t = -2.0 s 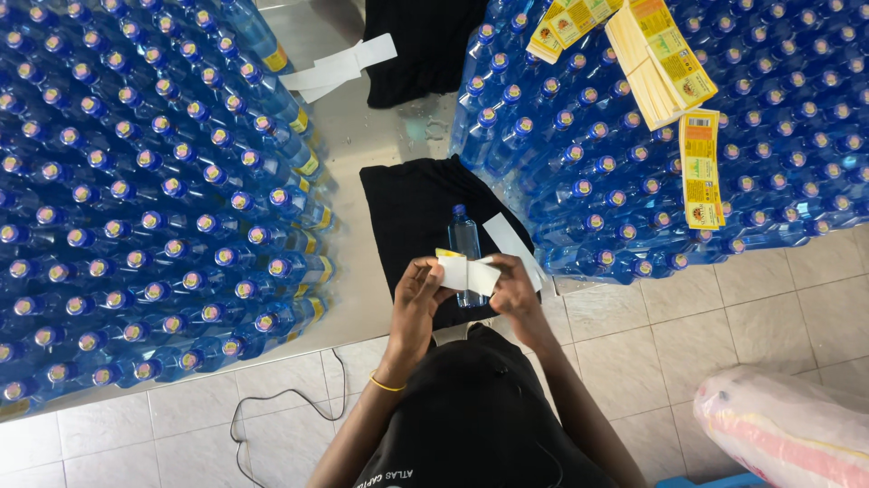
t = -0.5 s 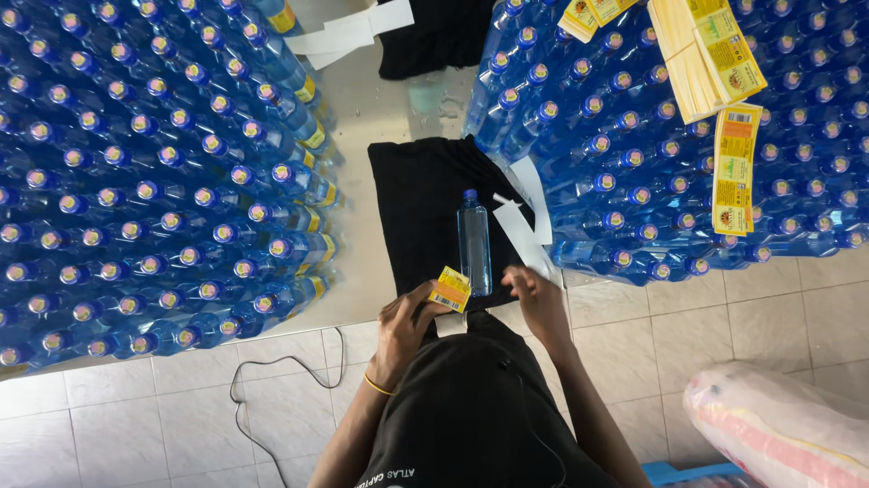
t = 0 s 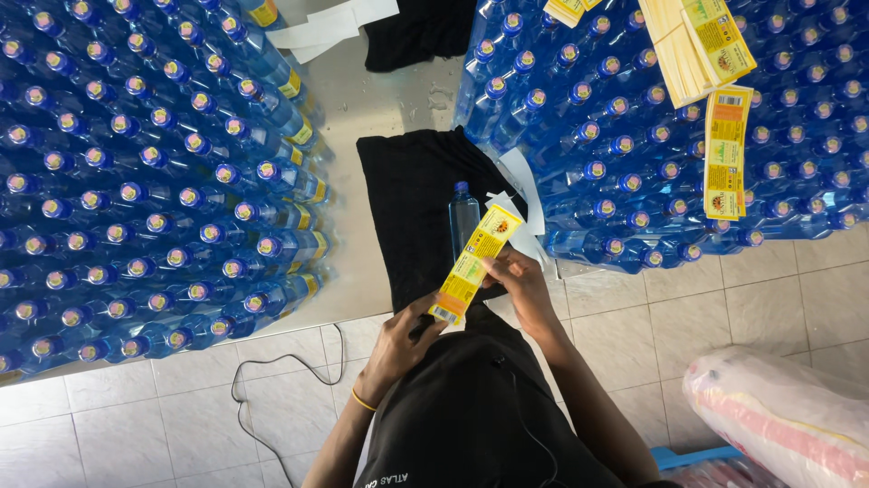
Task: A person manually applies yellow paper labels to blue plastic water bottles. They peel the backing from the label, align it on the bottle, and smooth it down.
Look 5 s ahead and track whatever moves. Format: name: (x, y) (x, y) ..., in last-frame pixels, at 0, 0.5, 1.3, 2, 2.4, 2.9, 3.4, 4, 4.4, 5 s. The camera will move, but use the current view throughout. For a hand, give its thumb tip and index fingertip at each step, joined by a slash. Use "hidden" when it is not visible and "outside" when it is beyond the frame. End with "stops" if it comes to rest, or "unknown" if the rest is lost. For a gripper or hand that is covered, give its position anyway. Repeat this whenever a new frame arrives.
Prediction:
blue plastic water bottle: (466, 225) (466, 225) (466, 225) (466, 225) (466, 225) (466, 225) (466, 232) (445, 255) (452, 271) (446, 261)
yellow paper label: (477, 263) (463, 292) (470, 268) (468, 265) (467, 266) (467, 265) (467, 264) (459, 292) (468, 318) (470, 294)
left hand: (448, 336)/(440, 302) (451, 291)/(451, 281) (460, 276)/(443, 278) (458, 273)/(440, 279) (457, 272)/(439, 278) (458, 274)/(440, 279) (461, 277)/(430, 268) (403, 265)/(412, 238) (435, 258)/(451, 205) (452, 240)/(443, 206)
right hand: (485, 268)/(482, 270) (481, 285)/(476, 278) (486, 276)/(490, 283) (484, 276)/(486, 279) (484, 275)/(486, 280) (482, 275)/(486, 281) (458, 286)/(500, 266) (479, 314)/(489, 283) (476, 319)/(499, 258) (454, 316)/(473, 250)

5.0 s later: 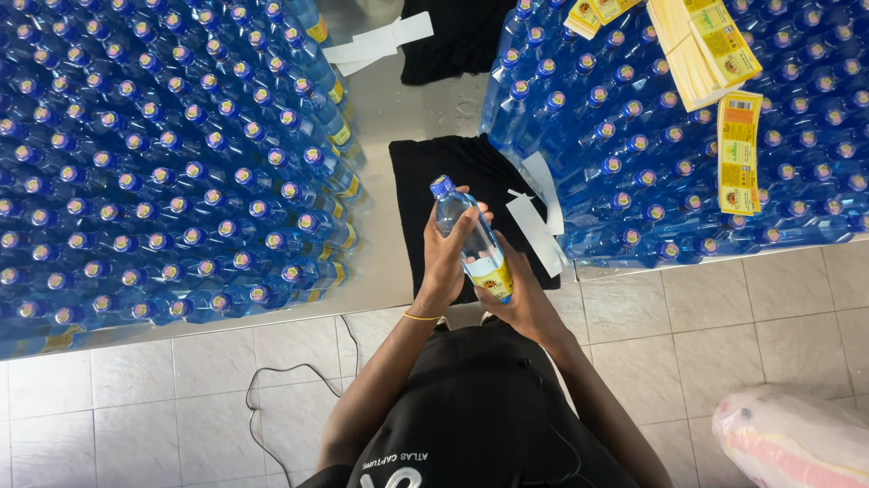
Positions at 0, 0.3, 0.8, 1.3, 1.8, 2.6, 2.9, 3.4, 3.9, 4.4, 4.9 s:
blue plastic water bottle: (471, 239) (481, 244) (499, 236) (480, 225) (438, 220) hidden hidden hidden hidden hidden hidden
yellow paper label: (492, 278) (496, 277) (500, 293) (477, 280) (422, 248) hidden hidden hidden hidden hidden hidden
blue plastic water bottle: hidden hidden hidden hidden hidden hidden hidden (553, 103) (544, 111) (515, 218) (499, 264)
yellow paper label: (739, 153) (739, 153) (739, 153) (739, 153) (739, 153) (739, 153) (739, 153) (737, 154) (749, 158) (627, 202) (523, 227)
left hand: (477, 220)/(469, 195) (490, 226)/(472, 205) (485, 292)/(478, 236) (474, 279)/(458, 233) (425, 305)/(394, 268) (402, 271)/(413, 256) (423, 205)/(438, 243) (517, 137)/(493, 94) (515, 140)/(483, 111) (476, 208)/(463, 212) (483, 239)/(447, 228)
right hand: (475, 301)/(496, 240) (481, 299)/(490, 250) (524, 251)/(479, 255) (505, 253)/(477, 239) (430, 257)/(441, 222) (425, 254)/(425, 228) (632, 249)/(634, 238) (700, 228)/(703, 219) (760, 224)/(763, 216) (687, 244)/(688, 238) (576, 251)/(570, 246)

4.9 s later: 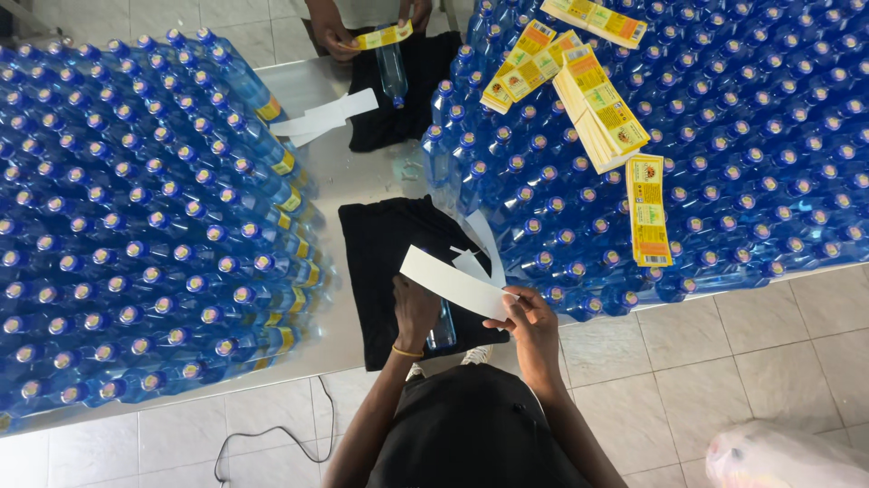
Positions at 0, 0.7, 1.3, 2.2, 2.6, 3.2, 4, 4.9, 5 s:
blue plastic water bottle: (437, 320) (399, 294) stops
yellow paper label: (455, 283) (401, 285) (378, 302) (384, 312) (415, 300) (404, 289) (433, 303) (391, 309) (393, 308)
left hand: (437, 290)/(403, 281) (371, 288)/(378, 286) (380, 314)/(382, 308) (391, 316)/(379, 305) (369, 386)/(357, 416) (368, 426)/(379, 397) (410, 332)/(403, 310) (398, 313)/(402, 306) (400, 312)/(406, 306)
right hand: (511, 304)/(508, 297) (455, 315)/(464, 293) (388, 323)/(386, 301) (392, 328)/(394, 312) (424, 318)/(428, 300) (409, 304)/(411, 285) (470, 264)/(503, 249) (403, 324)/(403, 295) (404, 323)/(404, 297)

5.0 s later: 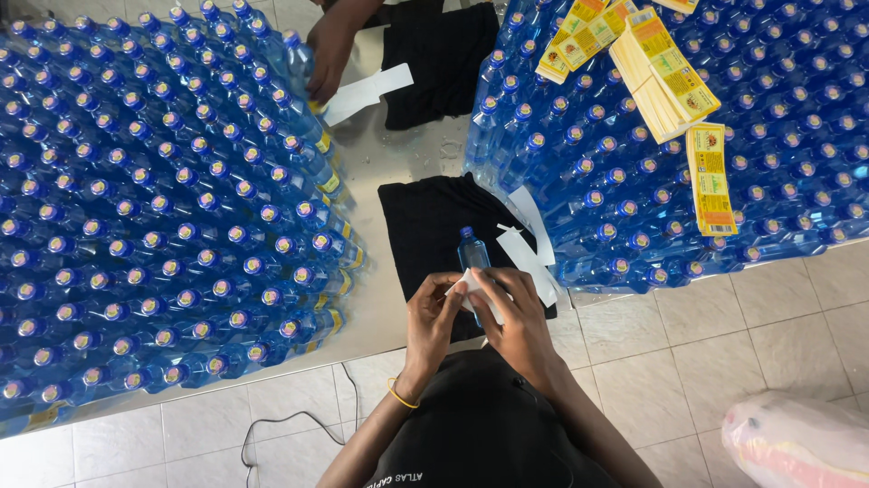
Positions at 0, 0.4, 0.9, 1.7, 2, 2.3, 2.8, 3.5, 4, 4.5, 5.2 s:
yellow paper label: (471, 287) (475, 310) (477, 310) (461, 290) (476, 302) (482, 286) (505, 278) (525, 263) (543, 268) (597, 294) (550, 264)
white backing paper strip: hidden hidden hidden hidden hidden hidden hidden (483, 258) (514, 247) (495, 236) (514, 232)
left hand: (466, 293)/(469, 287) (470, 289)/(475, 287) (478, 298)/(478, 292) (464, 291)/(443, 254) (482, 306)/(458, 266) (494, 310)/(491, 293) (488, 290)/(496, 289) (453, 284)/(487, 266) (519, 278)/(530, 266) (484, 228)/(485, 242) (533, 314)/(522, 280)
right hand: (472, 304)/(475, 277) (472, 302)/(473, 280) (487, 293)/(485, 285) (525, 299)/(513, 290) (502, 303)/(496, 294) (508, 292)/(501, 292) (516, 294)/(509, 292) (555, 278)/(548, 278) (575, 284)/(569, 284) (654, 331)/(645, 318) (581, 276)/(571, 275)

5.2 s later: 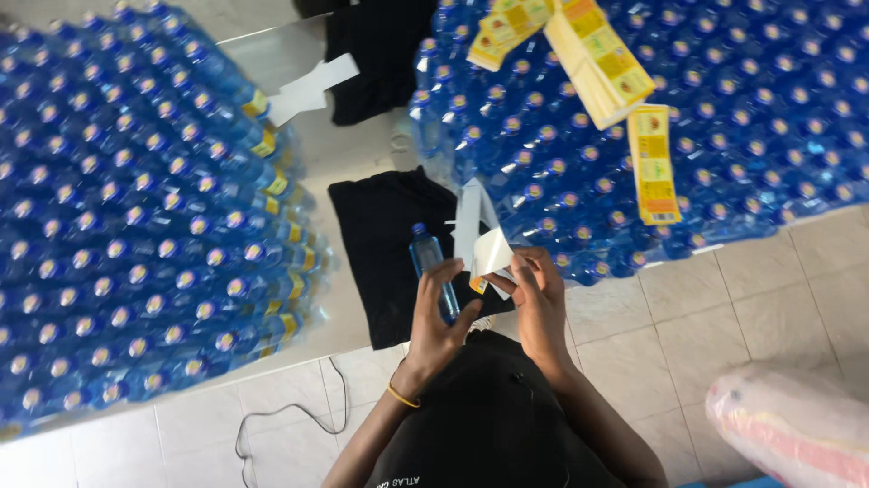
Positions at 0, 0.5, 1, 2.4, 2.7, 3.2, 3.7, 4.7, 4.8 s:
blue plastic water bottle: (433, 268) (433, 268) (433, 268) (433, 268) (433, 268) (426, 264) (404, 292) (361, 297) (354, 295)
yellow paper label: (490, 256) (417, 257) (437, 284) (441, 302) (441, 301) (444, 298) (444, 321) (422, 324) (419, 313)
left hand: (476, 308)/(463, 274) (416, 278)/(413, 265) (427, 296)/(426, 292) (436, 310)/(431, 321) (436, 309)/(431, 320) (442, 306)/(435, 314) (382, 311)/(390, 280) (388, 280)/(373, 228) (387, 273)/(368, 225)
right hand: (521, 268)/(513, 267) (440, 291)/(426, 280) (462, 295)/(459, 294) (459, 310)/(467, 303) (459, 309)/(466, 304) (444, 320)/(474, 300) (459, 341)/(467, 307) (414, 343)/(418, 292) (415, 341)/(422, 285)

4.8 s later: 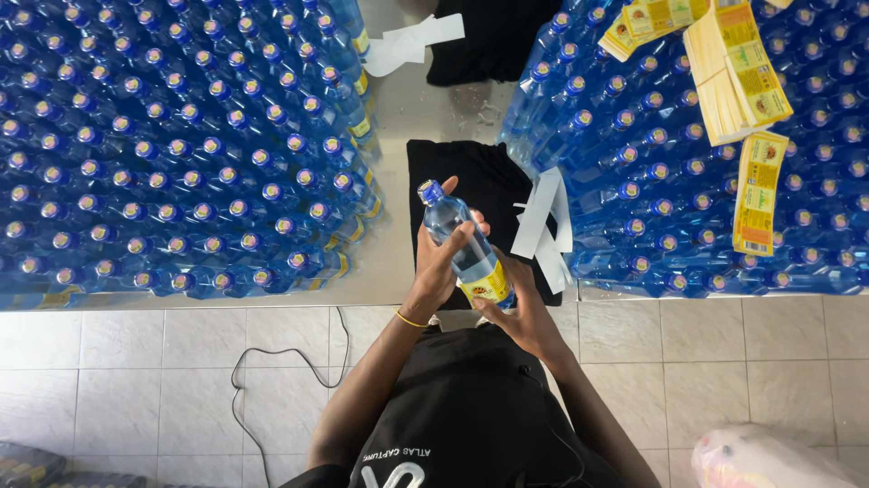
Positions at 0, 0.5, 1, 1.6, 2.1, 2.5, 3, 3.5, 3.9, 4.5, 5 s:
blue plastic water bottle: (466, 245) (454, 236) (471, 244) (480, 222) (476, 213) (478, 214) (472, 220) (451, 232) (451, 244) (372, 143) hidden
yellow paper label: (486, 285) (480, 277) (484, 285) (481, 270) (472, 263) (472, 267) (469, 270) (451, 280) (446, 278) hidden hidden
left hand: (473, 237)/(457, 188) (472, 225)/(447, 197) (465, 218)/(457, 199) (478, 273)/(462, 217) (476, 261)/(454, 214) (475, 269)/(454, 221) (472, 282)/(452, 234) (445, 280)/(440, 244) (445, 293)/(434, 252) (403, 301)/(389, 272) (381, 237)/(415, 218)
right hand: (474, 312)/(489, 260) (464, 290)/(483, 247) (489, 262)/(475, 238) (505, 239)/(480, 235) (487, 238)/(484, 217) (491, 238)/(480, 216) (485, 247)/(479, 225) (458, 265)/(459, 235) (447, 277)/(465, 239) (359, 165)/(376, 131) (396, 262)/(397, 225)

